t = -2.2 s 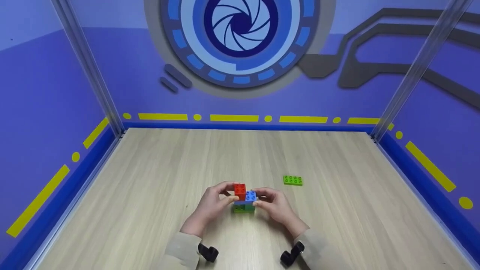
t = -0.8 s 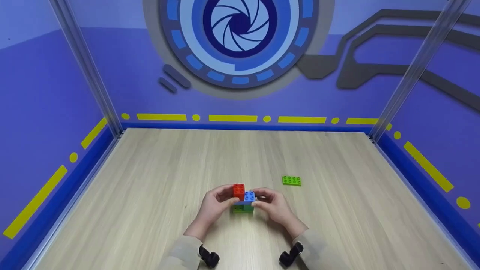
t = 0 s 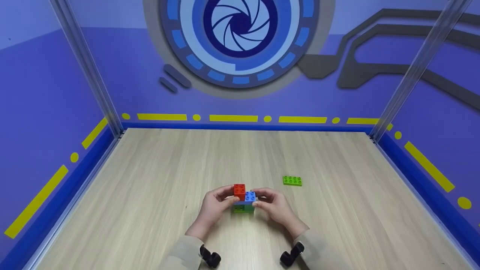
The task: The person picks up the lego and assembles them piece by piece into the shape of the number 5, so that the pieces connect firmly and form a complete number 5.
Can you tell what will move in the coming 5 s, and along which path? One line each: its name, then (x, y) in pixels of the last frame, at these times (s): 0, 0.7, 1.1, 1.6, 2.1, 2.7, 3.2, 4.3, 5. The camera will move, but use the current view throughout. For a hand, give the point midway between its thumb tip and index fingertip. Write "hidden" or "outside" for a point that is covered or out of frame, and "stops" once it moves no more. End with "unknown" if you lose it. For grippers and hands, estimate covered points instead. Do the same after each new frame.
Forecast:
lime green flat brick: (293, 181) (293, 181) (293, 181) (293, 181) (293, 181) (293, 181) (293, 181) (292, 182) (282, 181)
right hand: (254, 199) (254, 199) (255, 199) (257, 198) (263, 193) (282, 182) (297, 179) (296, 186) (287, 185)

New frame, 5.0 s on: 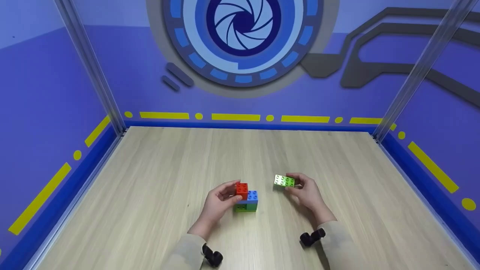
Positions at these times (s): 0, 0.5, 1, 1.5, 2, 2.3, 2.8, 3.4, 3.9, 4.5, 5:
lime green flat brick: (284, 181) (275, 180) (268, 180) (256, 185) (250, 187) stops
right hand: (289, 184) (280, 183) (273, 182) (261, 186) (256, 189) stops

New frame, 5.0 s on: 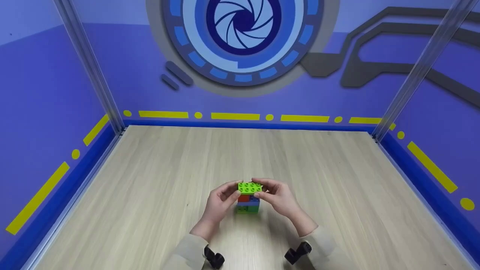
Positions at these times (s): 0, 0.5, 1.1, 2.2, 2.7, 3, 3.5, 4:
red square brick: (244, 198) (244, 198) (244, 198) (244, 198) (244, 198) (244, 193) (243, 188) (242, 183)
lime green flat brick: (250, 187) (250, 188) (250, 188) (249, 188) (250, 187) (249, 183) (249, 179) (247, 173)
right hand: (256, 189) (255, 190) (256, 203) (256, 203) (256, 201) (257, 198) stops

